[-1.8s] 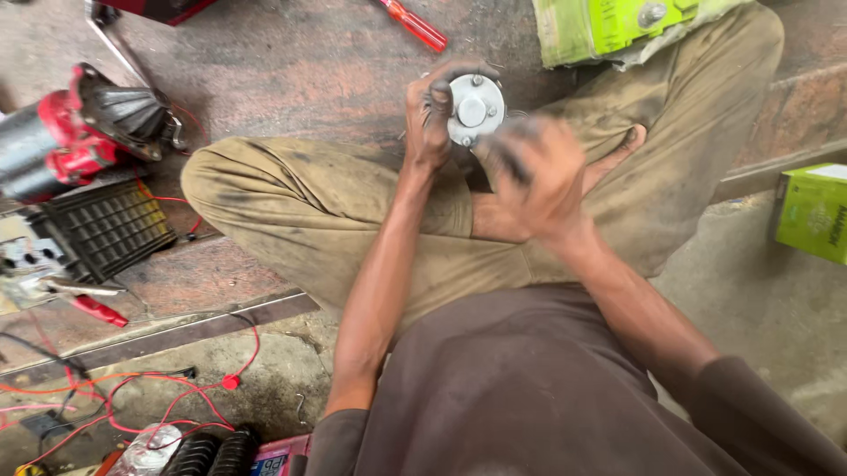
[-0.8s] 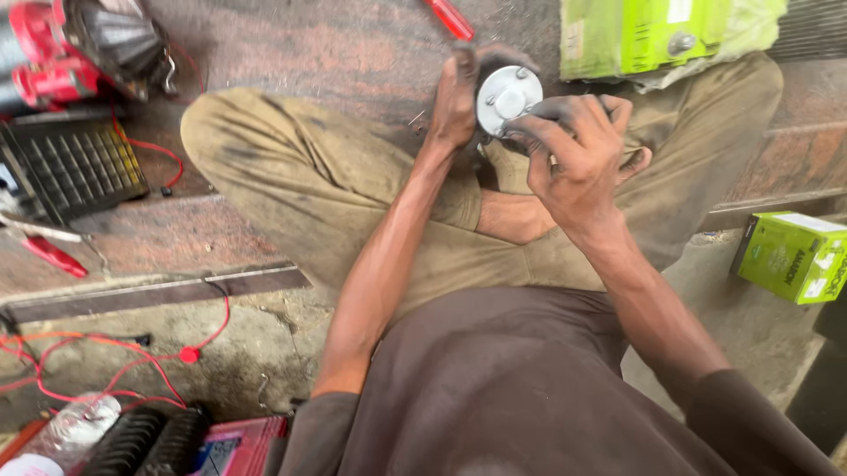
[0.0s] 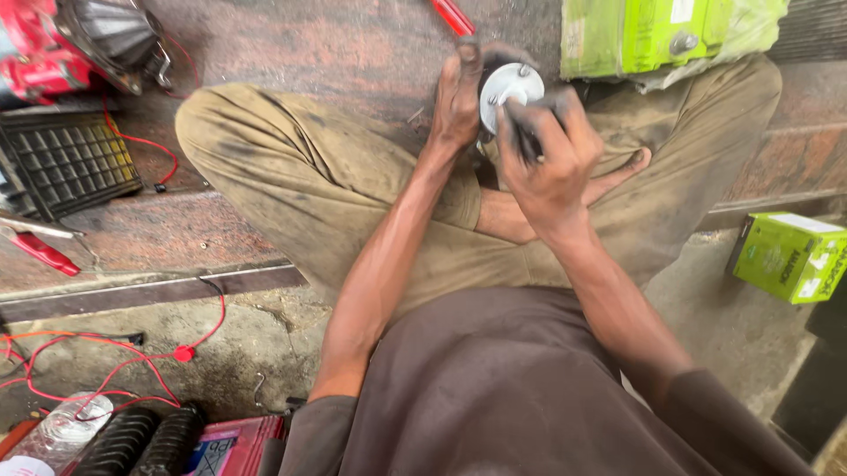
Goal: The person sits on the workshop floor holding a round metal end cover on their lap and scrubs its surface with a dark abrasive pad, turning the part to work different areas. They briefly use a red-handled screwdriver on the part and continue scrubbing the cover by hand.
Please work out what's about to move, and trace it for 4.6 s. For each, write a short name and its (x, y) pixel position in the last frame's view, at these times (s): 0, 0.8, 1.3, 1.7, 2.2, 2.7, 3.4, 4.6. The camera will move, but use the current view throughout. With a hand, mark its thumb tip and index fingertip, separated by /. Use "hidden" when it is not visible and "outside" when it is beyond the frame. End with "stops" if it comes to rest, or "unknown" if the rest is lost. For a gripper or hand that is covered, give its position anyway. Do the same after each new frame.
dark abrasive pad: (524, 136) (537, 128) (537, 116) (539, 114) (565, 115) (530, 126) (522, 134) (553, 128)
right hand: (501, 114)/(510, 105) (521, 98)/(533, 93) (508, 104)/(517, 91) (509, 99)/(520, 86) (546, 95)/(556, 80) (513, 109)/(519, 88) (507, 114)/(511, 93) (525, 115)/(534, 101)

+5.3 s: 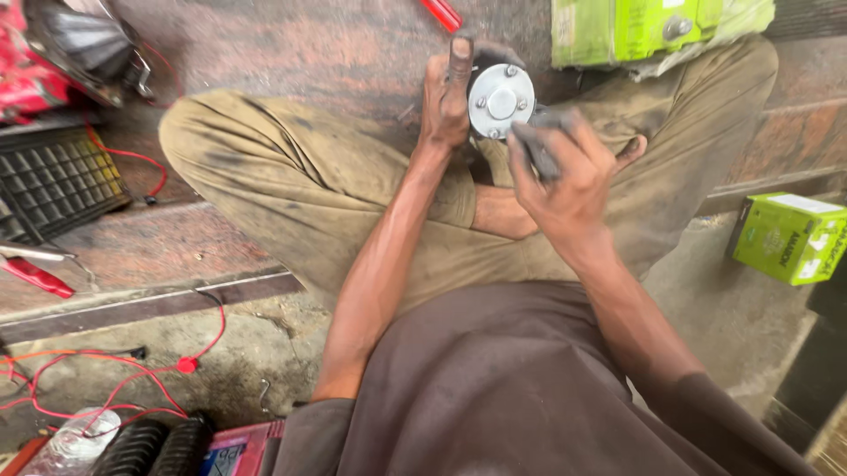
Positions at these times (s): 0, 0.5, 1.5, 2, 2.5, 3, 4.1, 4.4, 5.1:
starter motor with round silver end cover: (500, 102) (497, 102) (496, 107) (494, 103) (495, 102) (501, 98) (489, 73) (487, 82) (494, 93)
dark abrasive pad: (537, 152) (602, 134) (556, 100) (558, 102) (559, 106) (515, 131) (526, 149) (508, 128) (504, 132)
left hand: (458, 45)/(510, 64) (450, 45)/(508, 67) (452, 48)/(508, 69) (454, 46)/(503, 64) (451, 38)/(505, 60) (457, 35)/(514, 57) (473, 35)/(524, 80) (467, 29)/(519, 72) (465, 32)/(513, 68)
right hand: (517, 129)/(527, 123) (581, 152)/(606, 104) (534, 92)/(538, 84) (532, 86)/(543, 77) (522, 97)/(530, 77) (514, 126)/(511, 107) (508, 152)/(518, 122) (489, 114)/(498, 94) (483, 107)/(492, 92)

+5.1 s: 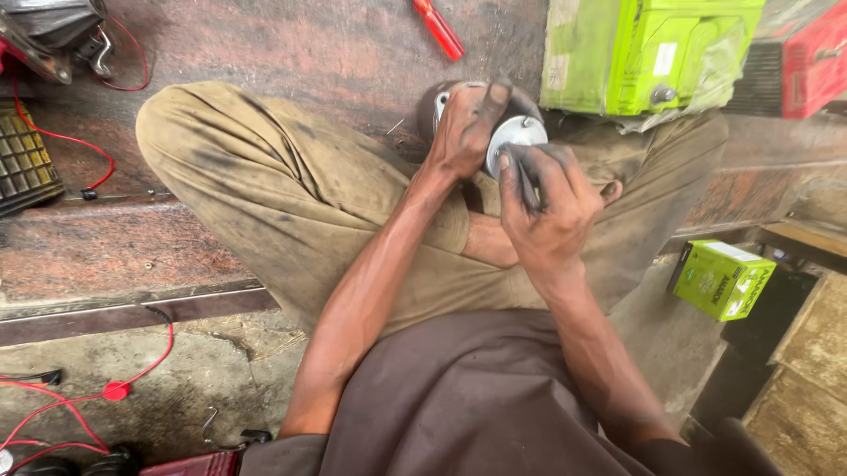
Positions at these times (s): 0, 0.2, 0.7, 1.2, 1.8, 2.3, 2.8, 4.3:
starter motor with round silver end cover: (512, 140) (498, 145) (510, 143) (499, 131) (476, 140) (487, 137) (486, 143) (495, 144)
dark abrasive pad: (525, 182) (530, 147) (533, 161) (510, 171) (505, 151) (507, 163) (528, 157) (534, 144)
left hand: (501, 82)/(528, 117) (493, 85)/(524, 117) (496, 84)/(532, 113) (486, 76)/(503, 82) (480, 78)/(502, 96) (470, 78)/(503, 100) (474, 78)/(506, 103) (470, 95)/(503, 113)
right hand: (505, 154)/(520, 143) (508, 143)/(524, 136) (517, 173)/(526, 153) (500, 165)/(504, 141) (487, 152)/(498, 135) (490, 137)/(504, 131) (510, 147)/(523, 140) (520, 147)/(513, 140)

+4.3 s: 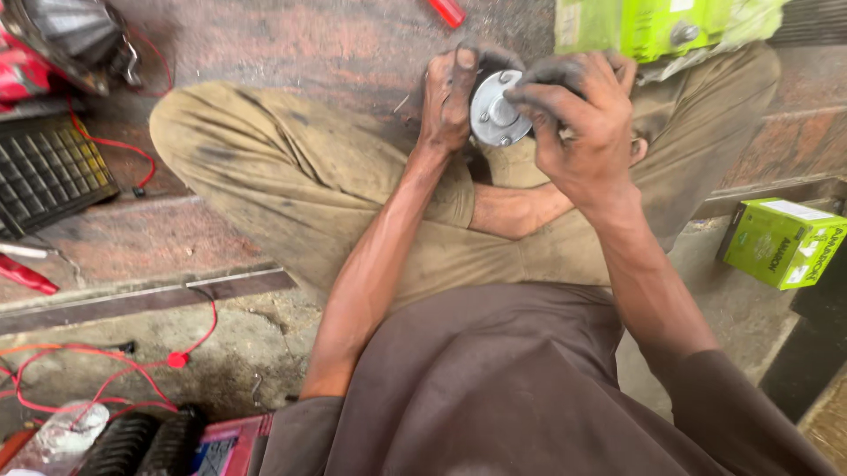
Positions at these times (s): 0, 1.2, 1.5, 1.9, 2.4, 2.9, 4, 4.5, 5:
dark abrasive pad: (540, 100) (548, 90) (553, 87) (553, 104) (551, 141) (537, 149) (531, 160) (510, 149) (510, 138)
right hand: (526, 106)/(514, 98) (556, 100)/(563, 71) (554, 94)/(567, 74) (541, 102)/(567, 84) (523, 123)/(565, 118) (511, 112)/(541, 122) (522, 129)/(541, 141) (507, 142)/(518, 150) (513, 134)/(519, 143)

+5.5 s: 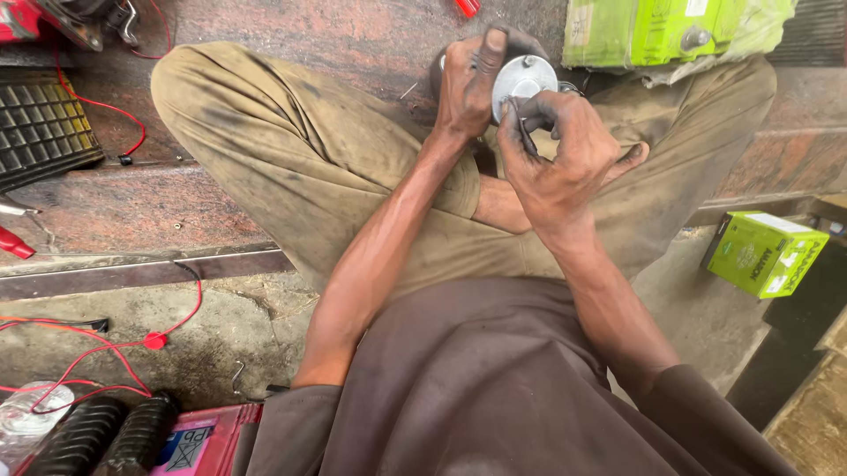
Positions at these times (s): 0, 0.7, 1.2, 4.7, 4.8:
dark abrasive pad: (525, 132) (521, 102) (523, 145) hidden hidden
red-handled screwdriver: (466, 7) (466, 7) (466, 7) (595, 102) (603, 100)
left hand: (499, 31)/(534, 53) (475, 19)/(533, 58) (485, 22)/(531, 58) unknown
right hand: (508, 108)/(534, 108) (496, 83)/(517, 76) (510, 117)/(531, 111) (713, 94)/(694, 97) (725, 105)/(703, 109)

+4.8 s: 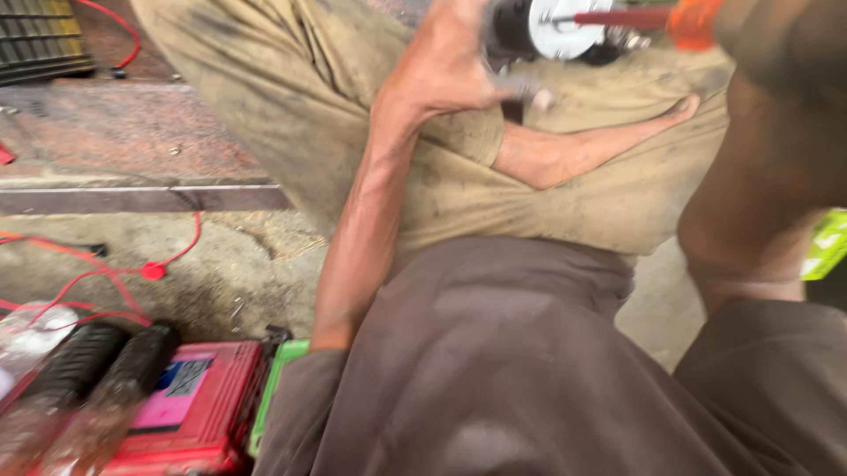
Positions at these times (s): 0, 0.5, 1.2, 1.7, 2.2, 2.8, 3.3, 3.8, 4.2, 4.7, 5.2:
starter motor with round silver end cover: (561, 22) (569, 28) (571, 17) (569, 6) (565, 8) (573, 22) (576, 29) outside (568, 24) (584, 5) (584, 4)
red-handled screwdriver: (672, 20) (801, 87) (716, 95) (659, 27) outside (754, 73) (681, 2) outside (844, 25) outside outside
left hand: (550, 87)/outside (620, 74)/outside (621, 53)/outside (557, 38)/(573, 5) (546, 57)/(567, 9) (599, 60)/outside (595, 58)/outside (595, 64)/outside (574, 51)/outside (614, 26)/outside (612, 13)/outside
right hand: (816, 36)/(784, 45) outside outside outside/(841, 123) outside outside outside/(816, 124) outside outside outside outside

